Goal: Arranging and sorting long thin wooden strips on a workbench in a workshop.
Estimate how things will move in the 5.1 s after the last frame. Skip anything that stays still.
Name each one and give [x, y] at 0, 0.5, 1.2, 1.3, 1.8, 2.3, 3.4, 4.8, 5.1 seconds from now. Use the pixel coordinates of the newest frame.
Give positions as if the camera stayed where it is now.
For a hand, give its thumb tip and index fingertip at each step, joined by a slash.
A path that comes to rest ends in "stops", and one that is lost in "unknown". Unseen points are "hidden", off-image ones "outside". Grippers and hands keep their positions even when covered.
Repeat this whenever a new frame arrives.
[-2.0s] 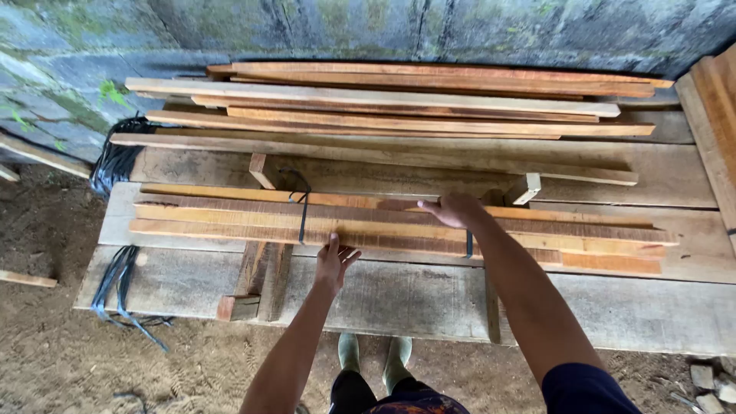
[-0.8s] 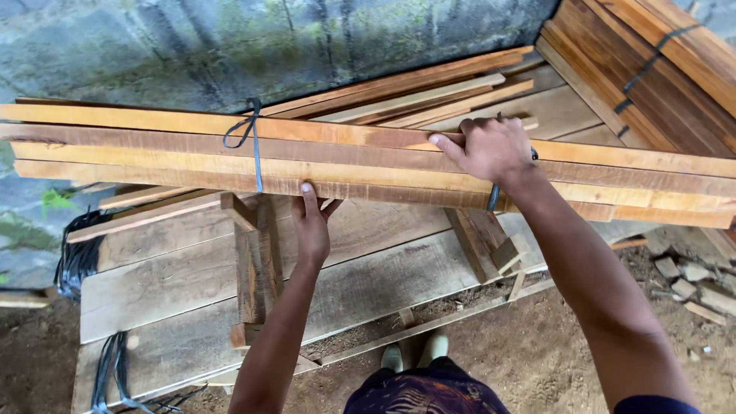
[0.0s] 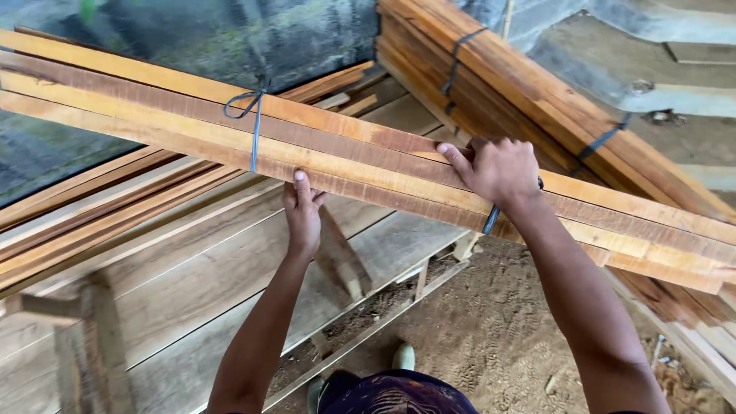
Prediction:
tied bundle of wooden strips: [368, 167] [446, 141] [496, 82] [505, 71] [531, 69] [540, 67] [556, 79] [540, 69] [544, 62]
left hand: [299, 175]/[298, 166] [371, 141]/[367, 139] [431, 51]/[429, 78] [444, 43]/[440, 73] [475, 36]/[465, 68] [489, 59]/[472, 64] [536, 72]/[536, 66] [553, 95]/[552, 79] [546, 93]/[547, 79]
right hand: [447, 154]/[477, 166] [516, 139]/[537, 159] [556, 82]/[565, 125] [564, 76]/[570, 119] [584, 68]/[591, 110] [573, 74]/[588, 71] [537, 87]/[567, 58] [569, 70]/[571, 68] [571, 84]/[582, 65]

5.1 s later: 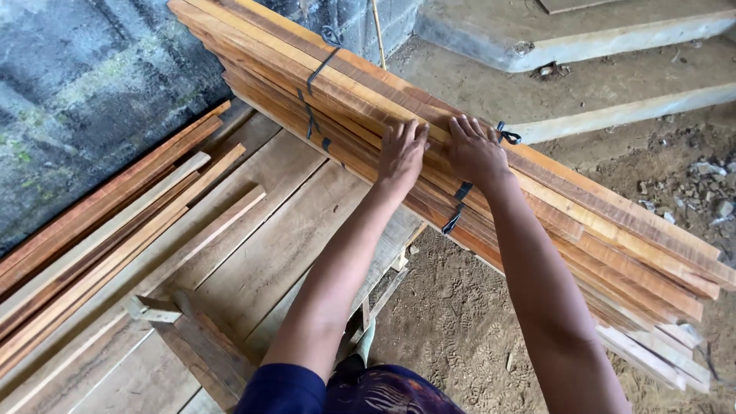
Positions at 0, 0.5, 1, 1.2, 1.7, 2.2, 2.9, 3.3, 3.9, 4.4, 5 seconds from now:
tied bundle of wooden strips: [414, 117] [419, 104] [417, 107] [416, 104] [426, 96] [386, 97] [386, 97] [386, 97] [386, 97] hidden hidden
left hand: [427, 143]/[426, 128] [408, 161]/[431, 126] [403, 168]/[430, 127] [405, 164]/[431, 123] [409, 187]/[418, 169] [272, 246]/[264, 217] outside/[6, 394] outside outside outside outside
right hand: [443, 142]/[451, 116] [430, 146]/[459, 107] [432, 162]/[450, 109] [436, 167]/[451, 106] [443, 157]/[455, 109] [345, 195]/[350, 157] [87, 361]/[63, 321] outside/[10, 380] [34, 407]/outside [135, 360]/[109, 318] [219, 346]/[204, 310]

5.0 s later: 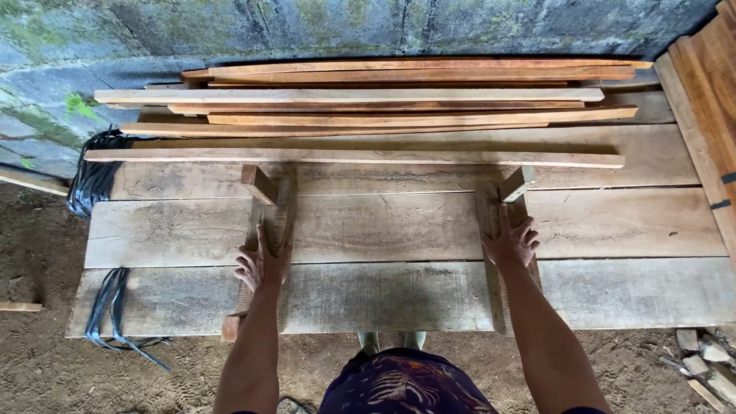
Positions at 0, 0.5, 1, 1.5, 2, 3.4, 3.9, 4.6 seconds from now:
left hand: [290, 246]/[259, 225] [292, 243]/[261, 225] [292, 242]/[262, 225] [293, 238]/[264, 218] [296, 239]/[281, 211] [324, 94]/[317, 85] [338, 82]/[322, 62] [334, 87]/[324, 76]
right hand: [483, 236]/[503, 205] [482, 234]/[503, 204] [484, 233]/[506, 201] [485, 231]/[507, 199] [490, 213]/[505, 204] [436, 86]/[443, 72] [432, 77]/[450, 55] [437, 83]/[449, 72]

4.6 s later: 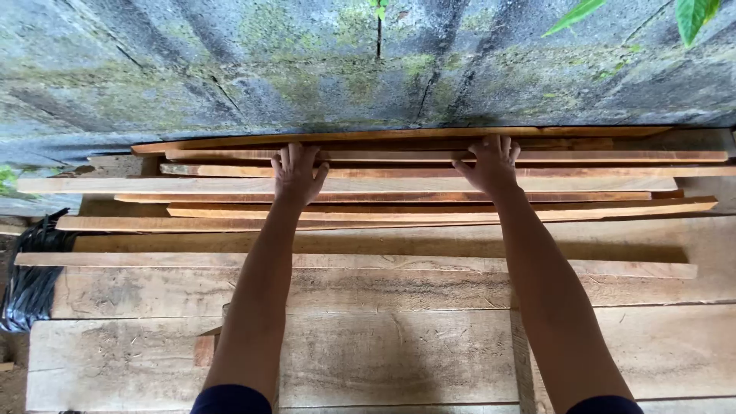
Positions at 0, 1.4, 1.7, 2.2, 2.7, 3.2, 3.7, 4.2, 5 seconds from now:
orange wooden strip: [431, 155] [407, 231] [392, 263] [385, 329] [390, 339] [389, 314] [388, 302] [391, 292] [377, 298]
left hand: [327, 168]/[315, 152] [350, 247]/[324, 234] [307, 270]/[288, 262] [320, 345]/[291, 325] [321, 351]/[308, 333] [331, 325]/[319, 307] [335, 314]/[327, 291] [340, 304]/[330, 285] [324, 310]/[305, 296]
right hand: [454, 165]/[470, 150] [469, 240]/[483, 223] [531, 275]/[533, 268] [500, 342]/[535, 324] [477, 362]/[499, 336] [470, 330]/[485, 310] [471, 320]/[476, 299] [472, 312]/[480, 293] [462, 321]/[478, 308]

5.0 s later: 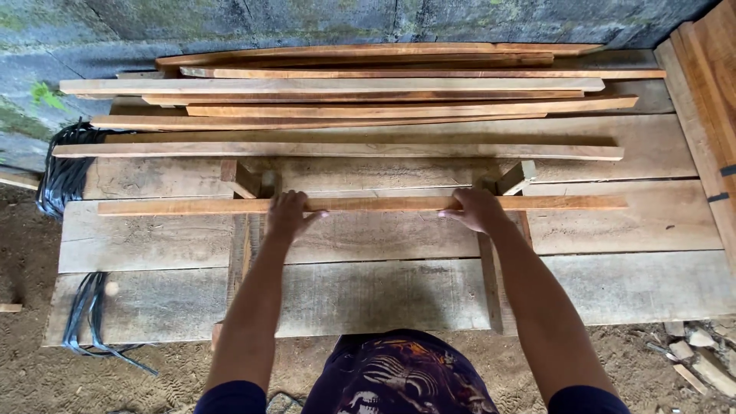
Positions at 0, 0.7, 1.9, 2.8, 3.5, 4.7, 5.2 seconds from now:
orange wooden strip: [368, 205] [374, 210] [374, 206] [374, 209] [383, 216] stops
pale wooden strip: [333, 85] [333, 85] [333, 85] [333, 85] [333, 85] [350, 90] [354, 107]
left hand: [321, 216]/[303, 206] [317, 219]/[306, 205] [317, 213]/[311, 199] [330, 207]/[317, 208] [333, 191]/[321, 202] [328, 125]/[317, 114] [316, 115]/[306, 91]
right hand: [443, 216]/[458, 207] [456, 220]/[462, 207] [454, 216]/[458, 200] [429, 205]/[450, 216] [448, 190]/[455, 192] [421, 94]/[436, 100] [426, 110]/[436, 82]

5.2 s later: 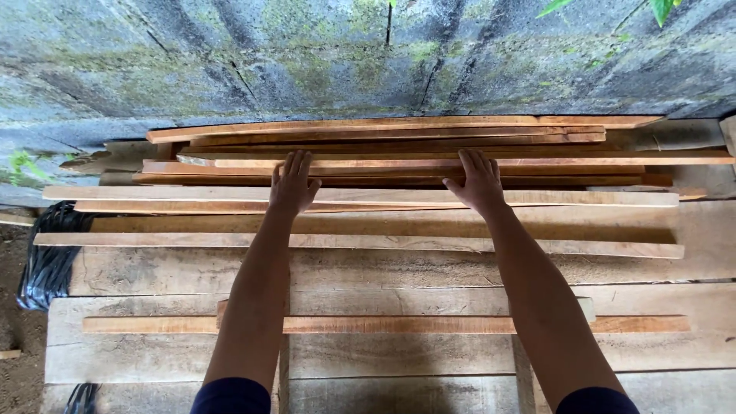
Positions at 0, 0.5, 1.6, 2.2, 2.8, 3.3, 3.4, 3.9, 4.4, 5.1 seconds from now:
pale wooden strip: [362, 197] [360, 204] [383, 313] [382, 342] [386, 326] [384, 316] [382, 317] [383, 318] [386, 331] [384, 312]
left hand: [318, 183]/[308, 155] [331, 213]/[312, 175] [305, 288]/[280, 264] [320, 327]/[302, 307] [326, 317]/[312, 300] [382, 307]/[378, 294] [375, 308]/[374, 293] [315, 307]/[308, 294] [323, 318]/[313, 288] [315, 307]/[311, 287]
right hand: [445, 182]/[458, 150] [443, 212]/[447, 196] [486, 298]/[510, 272] [471, 333]/[489, 311] [469, 325]/[478, 305] [406, 315]/[413, 297] [414, 315]/[416, 295] [475, 318]/[479, 292] [478, 320]/[488, 297] [472, 312]/[481, 291]

